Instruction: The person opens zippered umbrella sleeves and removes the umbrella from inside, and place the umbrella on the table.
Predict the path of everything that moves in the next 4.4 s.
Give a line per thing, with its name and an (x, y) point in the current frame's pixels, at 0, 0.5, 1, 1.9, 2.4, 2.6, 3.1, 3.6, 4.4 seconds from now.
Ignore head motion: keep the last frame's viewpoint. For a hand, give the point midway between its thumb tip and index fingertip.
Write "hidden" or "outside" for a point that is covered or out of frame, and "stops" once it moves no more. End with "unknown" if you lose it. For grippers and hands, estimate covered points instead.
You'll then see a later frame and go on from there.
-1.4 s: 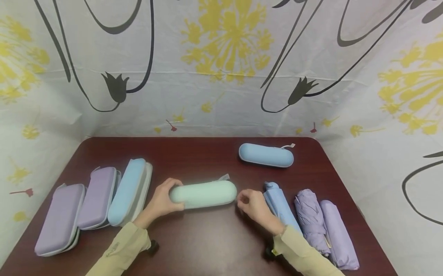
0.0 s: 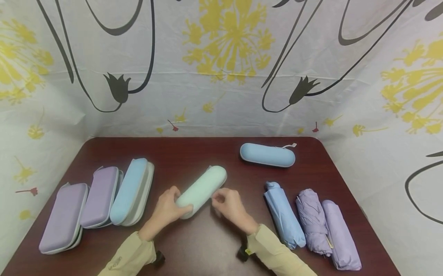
mint green zippered umbrella case: (201, 191) (201, 195) (203, 195) (203, 198) (204, 200) (204, 201) (206, 202) (209, 199) (214, 192)
left hand: (189, 202) (192, 207) (197, 207) (212, 174) (204, 180) (201, 183) stops
right hand: (217, 200) (214, 205) (217, 205) (219, 207) (223, 206) (225, 205) (229, 206) (239, 206) (249, 209)

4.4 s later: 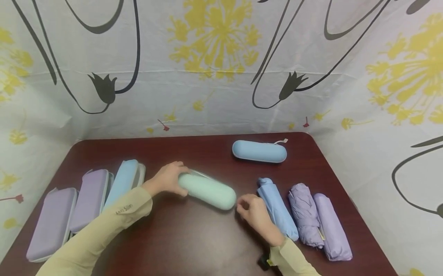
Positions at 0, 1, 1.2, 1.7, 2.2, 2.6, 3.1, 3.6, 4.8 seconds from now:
mint green zippered umbrella case: (207, 191) (205, 186) (206, 184) (206, 185) (205, 185) (205, 185) (203, 186) (205, 185) (198, 187)
left hand: (193, 184) (190, 185) (190, 186) (190, 186) (189, 187) (189, 187) (189, 188) (188, 175) (199, 170)
right hand: (242, 206) (241, 198) (238, 197) (225, 199) (211, 201) (207, 201) (226, 176) (228, 192) (213, 190)

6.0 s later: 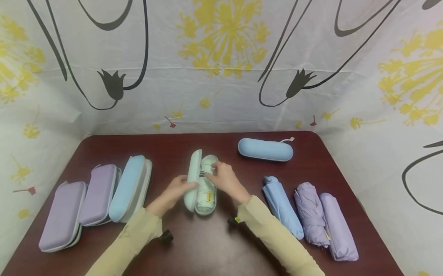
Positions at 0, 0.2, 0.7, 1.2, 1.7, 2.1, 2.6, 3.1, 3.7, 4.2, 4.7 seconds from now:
mint green zippered umbrella case: (200, 183) (200, 183) (200, 182) (200, 182) (201, 183) (198, 184) (184, 184) (170, 181) (160, 178) (158, 178) (156, 178)
mint green folded umbrella: (206, 186) (207, 186) (209, 186) (212, 186) (212, 186) (212, 180) (232, 190) (252, 202) (271, 203) stops
light blue case with gray lining: (130, 189) (130, 189) (130, 189) (130, 189) (130, 189) (130, 189) (130, 189) (130, 189) (118, 186) (116, 186) (114, 186)
lavender rectangular zippered case: (100, 194) (100, 194) (100, 194) (100, 194) (100, 194) (100, 194) (100, 194) (100, 194) (90, 194) (88, 194) (86, 194)
large lavender rectangular zippered case: (63, 216) (63, 216) (63, 216) (63, 216) (63, 216) (63, 216) (63, 216) (63, 216) (56, 217) (54, 218) (51, 218)
left hand: (199, 182) (199, 182) (197, 181) (199, 183) (201, 183) (197, 184) (181, 185) (166, 181) (158, 179) (157, 179) (154, 177)
right hand: (213, 171) (208, 175) (208, 176) (211, 171) (213, 170) (216, 165) (235, 172) (252, 183) (270, 184) stops

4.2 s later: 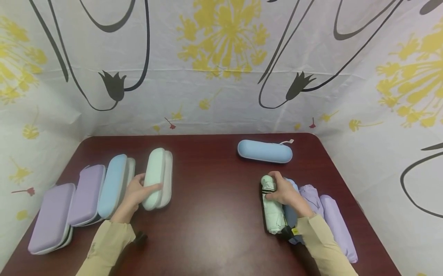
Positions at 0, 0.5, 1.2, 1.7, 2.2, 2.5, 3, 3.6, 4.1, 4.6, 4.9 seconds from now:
mint green zippered umbrella case: (158, 179) (156, 179) (154, 178) (149, 179) stops
blue capsule umbrella case with strap: (265, 152) (265, 152) (265, 152) (265, 152) (265, 152) (265, 152) (265, 151) (264, 151) (259, 153) (239, 154) (229, 157)
left hand: (157, 180) (154, 178) (153, 175) (169, 167) (210, 154) (222, 145) (239, 142) (246, 145) (240, 147) (220, 150) (210, 154)
right hand: (272, 186) (271, 185) (270, 187) (268, 185) (287, 164) (292, 156) (295, 152) (291, 150) (284, 153) (264, 154) (255, 156)

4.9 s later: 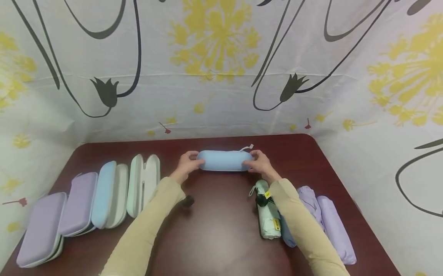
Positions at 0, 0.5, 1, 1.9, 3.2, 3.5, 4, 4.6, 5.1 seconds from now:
blue capsule umbrella case with strap: (225, 160) (219, 169) (214, 179) (211, 190) stops
left hand: (205, 157) (199, 166) (191, 179) (198, 187) stops
right hand: (251, 159) (247, 165) (241, 176) (233, 179) (233, 175) (234, 175) (235, 174) (247, 183) (246, 193)

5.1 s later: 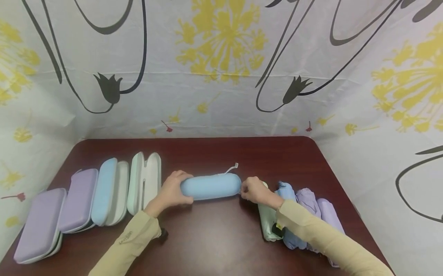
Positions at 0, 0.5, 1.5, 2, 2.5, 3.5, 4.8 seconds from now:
left hand: (197, 188) (196, 191) (194, 202) (195, 204) (200, 207) (202, 208) (209, 173)
right hand: (247, 194) (242, 193) (234, 193) (230, 194) (226, 196) stops

